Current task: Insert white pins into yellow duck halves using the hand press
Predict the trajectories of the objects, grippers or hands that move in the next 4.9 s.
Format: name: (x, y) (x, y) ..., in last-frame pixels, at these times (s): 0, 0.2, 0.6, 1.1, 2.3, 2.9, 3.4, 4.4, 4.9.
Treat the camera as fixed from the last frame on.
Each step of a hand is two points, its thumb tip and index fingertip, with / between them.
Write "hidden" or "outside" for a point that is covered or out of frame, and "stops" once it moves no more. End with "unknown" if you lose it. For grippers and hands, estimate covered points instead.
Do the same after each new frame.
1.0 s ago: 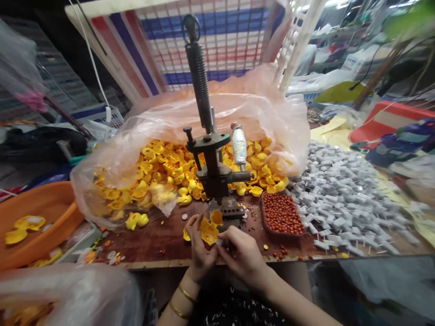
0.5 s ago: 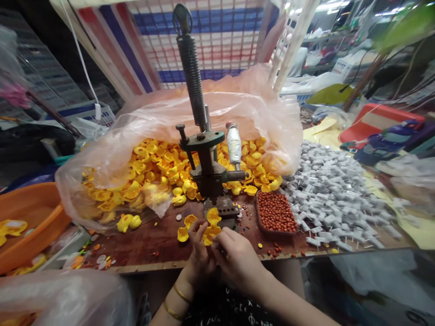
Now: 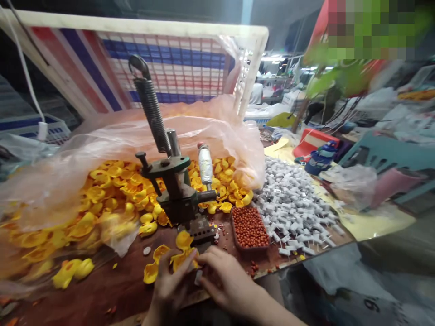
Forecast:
press lever with white-wrapped handle: (205, 165) (205, 165) (205, 165) (205, 165) (204, 154) (205, 163) stops
yellow duck shell: (183, 253) (173, 250) (158, 248) (175, 249) (188, 233) (179, 234) hidden hidden hidden
yellow duck shell: (156, 264) (156, 264) (156, 264) (156, 264) (156, 264) (156, 264) (156, 264) (181, 275) (182, 285)
white block with pin: (179, 266) (176, 263) (157, 253) hidden (186, 237) hidden hidden hidden hidden
white block with pin: hidden hidden hidden hidden hidden hidden hidden (225, 239) (208, 255)
left hand: (188, 264)/(190, 251) (185, 258)/(182, 247) (165, 255)/(160, 245) (173, 255)/(172, 250) (189, 237)/(190, 240) (179, 236)/(183, 231) (145, 255)/(144, 238) (184, 253)/(180, 260) (192, 256)/(186, 265)
right hand: (209, 271)/(199, 265) (239, 234)/(235, 239) (231, 232)/(228, 234) (185, 257)/(180, 256) (194, 120)/(191, 135) (199, 142)/(201, 147) (215, 171)/(216, 179) (227, 236)/(227, 237) (191, 289)/(184, 294)

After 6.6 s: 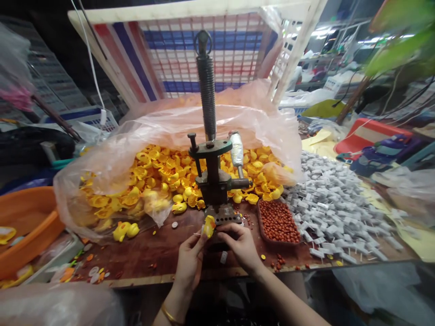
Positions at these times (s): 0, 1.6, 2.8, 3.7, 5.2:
yellow duck shell: (179, 207) (179, 207) (208, 224) (188, 228) (213, 212)
white block with pin: hidden hidden (219, 236) (192, 235) (213, 214)
left hand: (207, 233)/(209, 229) (177, 211)/(177, 200) (214, 236)/(207, 224) (200, 238)/(193, 228) (219, 219)/(217, 218)
right hand: (218, 233)/(216, 232) (297, 193)/(296, 193) (221, 237)/(220, 241) (283, 216)/(279, 218) (243, 135)/(237, 149)

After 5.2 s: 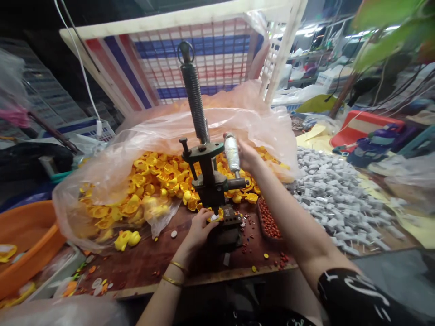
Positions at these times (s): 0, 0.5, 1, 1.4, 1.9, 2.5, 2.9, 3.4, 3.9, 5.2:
press lever with white-wrapped handle: (232, 153) (233, 141) (233, 154) stops
yellow duck shell: hidden hidden hidden (175, 204) (214, 237) (222, 242) (231, 264) (218, 238) (203, 228) (207, 220)
white block with pin: hidden hidden hidden hidden (237, 215) (231, 235) (227, 242) (222, 251) hidden (205, 225)
right hand: (237, 138)/(233, 151) (233, 125)/(229, 138) (248, 187)/(246, 188) (249, 183)/(251, 183) (240, 213)/(236, 211) (229, 242)/(228, 231) (231, 260)/(223, 251) (253, 218)/(249, 219) (271, 206)/(271, 207) (221, 228)/(223, 227)

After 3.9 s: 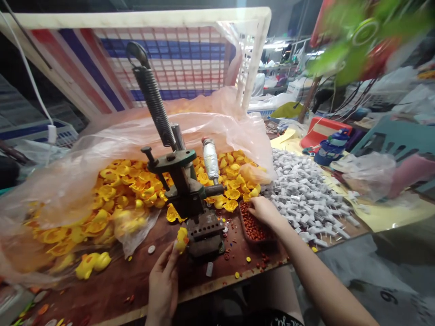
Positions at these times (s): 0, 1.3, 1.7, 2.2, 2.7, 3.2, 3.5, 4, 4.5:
yellow duck shell: (181, 240) (187, 230) (194, 225) (191, 224) hidden hidden hidden hidden hidden
yellow duck shell: (175, 214) (175, 214) (175, 214) (175, 214) (175, 214) (185, 249) (197, 251) (196, 252) (195, 248)
white block with pin: hidden (185, 236) (194, 228) (191, 225) hidden hidden hidden hidden hidden
white block with pin: hidden hidden hidden hidden hidden (237, 216) (208, 238) (202, 266) hidden
left hand: (180, 247)/(177, 240) (190, 237)/(192, 231) (199, 230)/(200, 226) (195, 227)/(195, 225) (174, 223)/(170, 212) (180, 244)/(170, 241) (195, 258)/(195, 239) (206, 272)/(187, 252) (204, 267)/(187, 251)
right hand: (252, 208)/(251, 209) (202, 237)/(204, 236) (211, 134)/(205, 147) unknown

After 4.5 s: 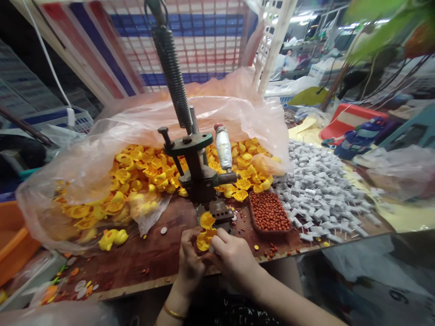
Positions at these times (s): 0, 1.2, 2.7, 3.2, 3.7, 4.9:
press lever with white-wrapped handle: (224, 148) (224, 148) (247, 157) (225, 150) stops
yellow duck shell: (206, 232) (198, 223) (208, 211) hidden hidden hidden
yellow duck shell: hidden hidden hidden (183, 191) hidden (179, 222)
white block with pin: hidden (193, 229) (207, 216) hidden hidden hidden
left hand: (214, 250)/(198, 234) (196, 229)/(198, 226) (207, 216)/(209, 218) unknown
right hand: (210, 250)/(214, 250) (223, 221)/(218, 222) (226, 132)/(231, 132) (282, 160)/(279, 164) (282, 184)/(277, 184) (257, 206)/(260, 201)

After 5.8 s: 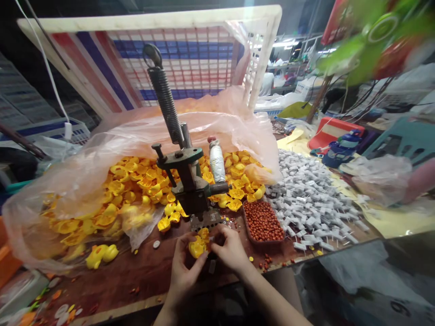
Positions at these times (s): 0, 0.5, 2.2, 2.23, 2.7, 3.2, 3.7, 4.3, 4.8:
press lever with white-wrapped handle: (217, 160) (217, 160) (217, 160) (217, 161) (219, 141) (217, 161) stops
yellow duck shell: (199, 244) (206, 238) (200, 222) (200, 221) (196, 220) hidden hidden hidden hidden
yellow duck shell: (168, 222) (168, 222) (168, 222) (168, 222) (168, 222) (168, 222) (168, 239) (197, 237) (183, 233)
white block with pin: (210, 244) (212, 248) (198, 224) (198, 224) (195, 223) hidden hidden hidden hidden
white block with pin: hidden hidden hidden hidden hidden hidden (264, 195) (224, 216) (181, 240)
right hand: (214, 244)/(212, 240) (208, 245)/(214, 239) (220, 171)/(221, 180) (221, 160)/(220, 170) (214, 134)/(211, 138) (279, 190)/(279, 193) (263, 195)/(262, 193) (198, 259)/(193, 255) (258, 214)/(257, 216)

